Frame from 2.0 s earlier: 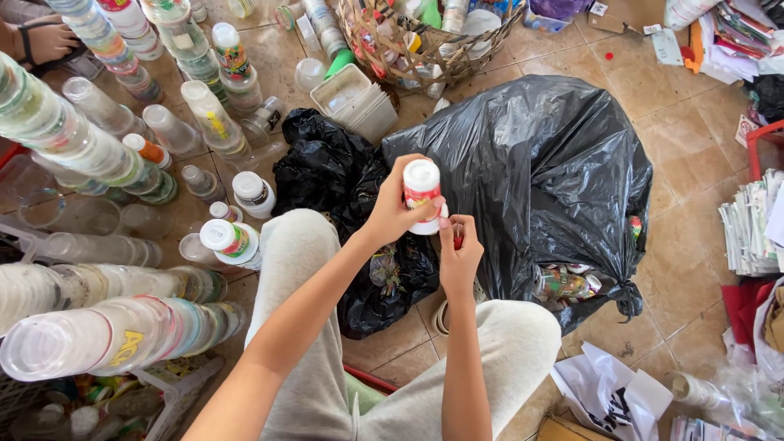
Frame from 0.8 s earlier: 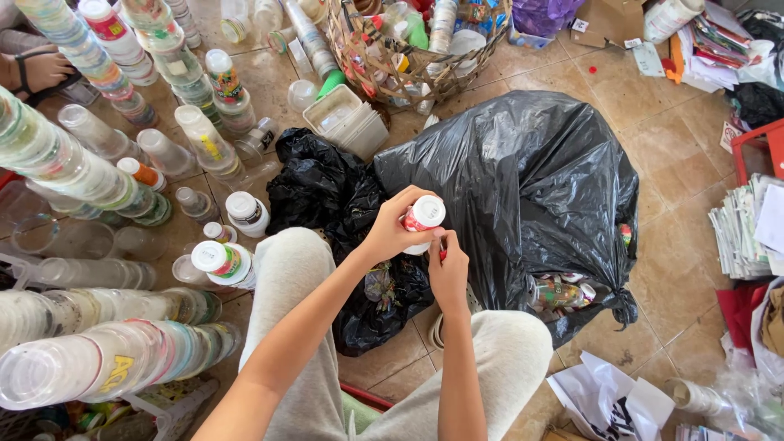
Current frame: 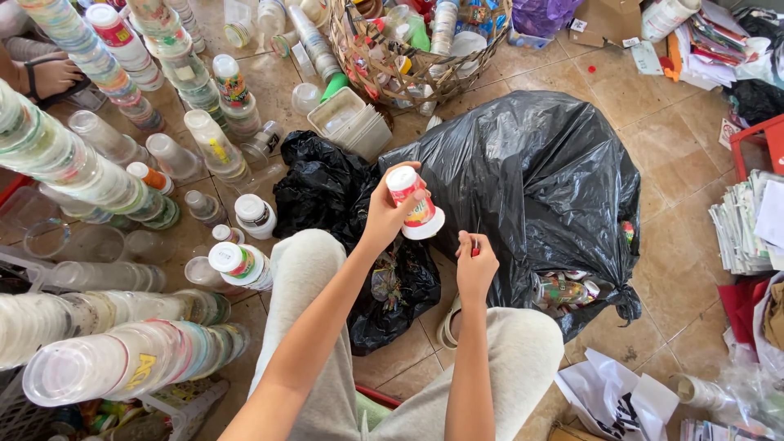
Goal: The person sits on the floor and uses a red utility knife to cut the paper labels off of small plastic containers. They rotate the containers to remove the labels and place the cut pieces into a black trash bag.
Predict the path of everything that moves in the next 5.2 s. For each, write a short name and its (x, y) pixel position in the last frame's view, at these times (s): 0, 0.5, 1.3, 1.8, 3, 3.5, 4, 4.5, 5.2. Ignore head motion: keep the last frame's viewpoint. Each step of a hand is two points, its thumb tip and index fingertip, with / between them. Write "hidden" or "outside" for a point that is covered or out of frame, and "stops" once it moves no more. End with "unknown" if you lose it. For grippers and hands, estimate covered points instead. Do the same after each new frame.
red and white plastic cup: (414, 202) (411, 201) (427, 203) (433, 200) (431, 208) (433, 212) (434, 219) (437, 225) (424, 214)
red utility knife: (474, 249) (455, 251) (452, 256) (461, 245) (507, 259) (509, 261) (516, 260) (506, 263) (485, 257)
left hand: (424, 193)/(415, 166) (422, 190)/(410, 157) (438, 196)/(430, 169) (436, 187)/(432, 168) (447, 193)/(414, 195) (452, 198)/(417, 197) (452, 205)/(419, 207) (453, 209)/(422, 214) (424, 191)/(429, 197)
right hand: (464, 231)/(462, 244) (437, 249)/(442, 251) (463, 245)/(455, 223) (473, 241)/(462, 220) (475, 222)/(470, 228) (476, 224)/(475, 236) (477, 230)/(479, 247) (475, 235)/(476, 245) (464, 211)/(455, 232)

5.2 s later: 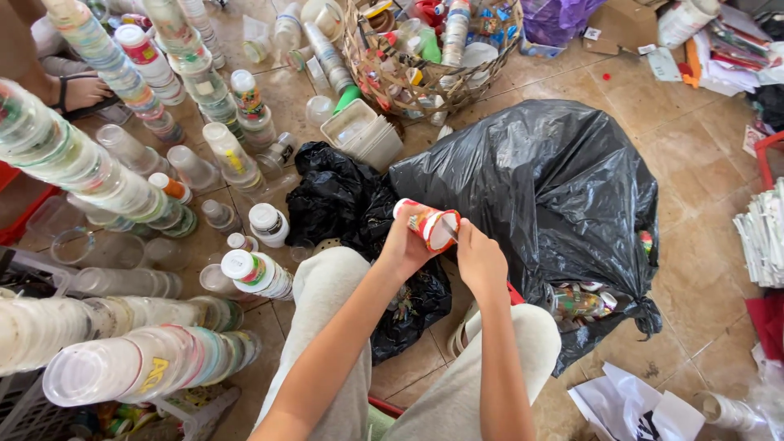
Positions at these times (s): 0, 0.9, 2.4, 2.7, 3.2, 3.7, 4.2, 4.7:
red and white plastic cup: (425, 223) (406, 210) (425, 218) (425, 217) (422, 220) (420, 228) (416, 238) (412, 230)
red utility knife: (488, 266) (466, 261) (484, 253) (484, 252) (483, 253) (489, 259) (489, 258) (478, 270)
left hand: (425, 201)/(431, 206) (408, 190)/(408, 192) (439, 210)/(433, 212) (441, 210)/(431, 211) (437, 204)/(414, 216) (437, 221)/(399, 215) (432, 231)/(394, 220) (430, 227)/(392, 208)
right hand: (465, 220)/(457, 241) (445, 231)/(441, 259) (467, 229)/(459, 239) (467, 230)/(462, 244) (464, 231)/(460, 246) (462, 234)/(462, 249) (453, 243)/(458, 253) (439, 255)/(442, 245)

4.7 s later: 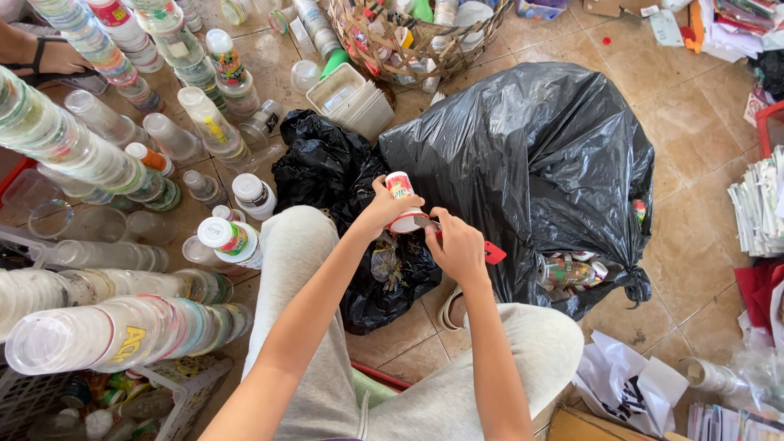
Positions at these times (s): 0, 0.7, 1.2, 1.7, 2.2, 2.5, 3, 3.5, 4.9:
red and white plastic cup: (404, 202) (434, 177) (424, 176) (413, 179) (409, 184) (406, 184) (405, 181) (408, 186) (409, 180)
red utility knife: (469, 241) (466, 243) (459, 247) (456, 245) (456, 233) (456, 227) (459, 232) (458, 229) (453, 234)
left hand: (423, 198)/(385, 180) (428, 189)/(441, 192) (421, 177)/(440, 174) (423, 176)/(435, 177) (426, 171)/(426, 187) (425, 175)/(417, 186) (425, 170)/(411, 184) (428, 176)/(416, 190) (426, 170)/(413, 174)
right hand: (430, 226)/(434, 216) (433, 222)/(438, 216) (432, 223)/(439, 220) (425, 225)/(435, 225) (431, 218)/(447, 222) (446, 218)/(454, 212) (447, 216)/(449, 221) (448, 213)/(449, 222) (448, 212)/(443, 227)

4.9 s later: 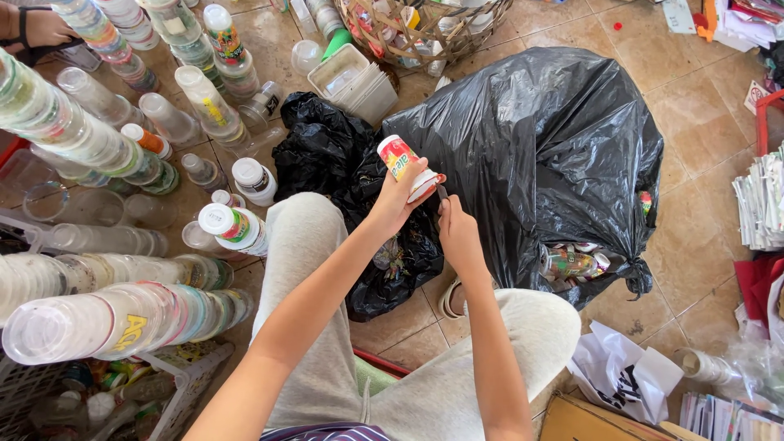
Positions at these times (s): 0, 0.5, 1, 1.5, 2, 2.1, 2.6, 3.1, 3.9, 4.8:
red utility knife: (452, 223) (447, 239) (446, 238) (447, 241) (446, 243) (445, 245) (445, 243) (447, 242) (450, 241) (446, 247)

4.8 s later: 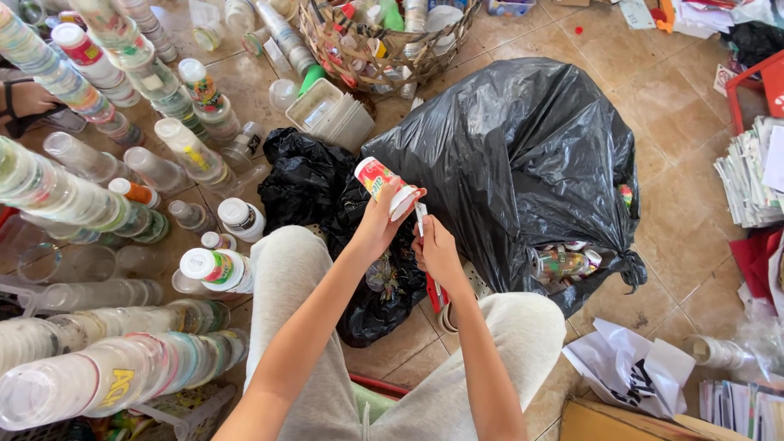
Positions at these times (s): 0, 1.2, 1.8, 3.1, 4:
red and white plastic cup: (386, 187) (361, 197) (377, 190) (376, 188) (384, 194)
red utility knife: (430, 261) (432, 249) (415, 229) stops
left hand: (395, 179)/(401, 181) (354, 171)/(361, 187) (373, 182)/(389, 183) (379, 183)/(384, 182) (389, 188)/(390, 194)
right hand: (427, 217)/(415, 238) (430, 203)/(417, 224) (408, 212)/(410, 208) (399, 209)/(404, 223) (397, 212)/(409, 238)

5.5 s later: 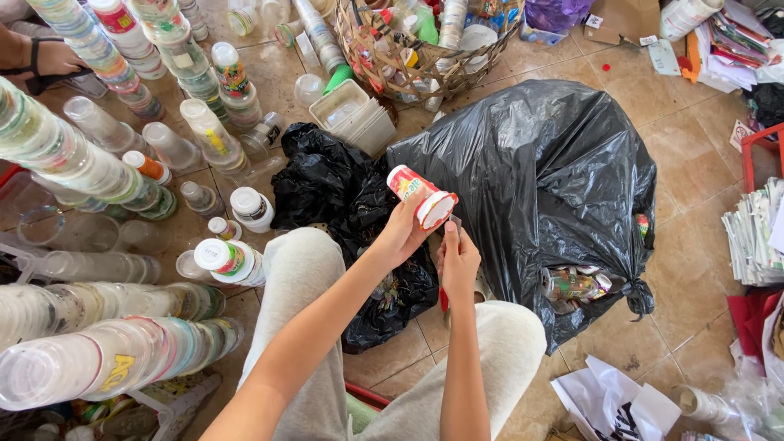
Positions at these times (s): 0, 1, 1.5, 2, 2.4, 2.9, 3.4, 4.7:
red and white plastic cup: (420, 196) (391, 191) (405, 195) (406, 199) (414, 209) (424, 212) (430, 214) (389, 219)
red utility knife: (447, 263) (432, 249) (421, 258) (450, 255) (438, 252) (442, 252) (460, 258) (436, 267)
left hand: (424, 185)/(432, 191) (393, 187)/(396, 185) (404, 181)/(417, 185) (404, 185)/(416, 194) (420, 196)/(429, 209) (426, 196)/(441, 208) (440, 204)/(448, 198) (407, 209)/(392, 211)
right hand: (452, 224)/(444, 252) (423, 240)/(433, 268) (408, 259)/(416, 267) (438, 244)/(437, 240) (415, 245)/(425, 241) (426, 248)/(426, 248) (442, 240)/(440, 250) (441, 226)/(441, 242)

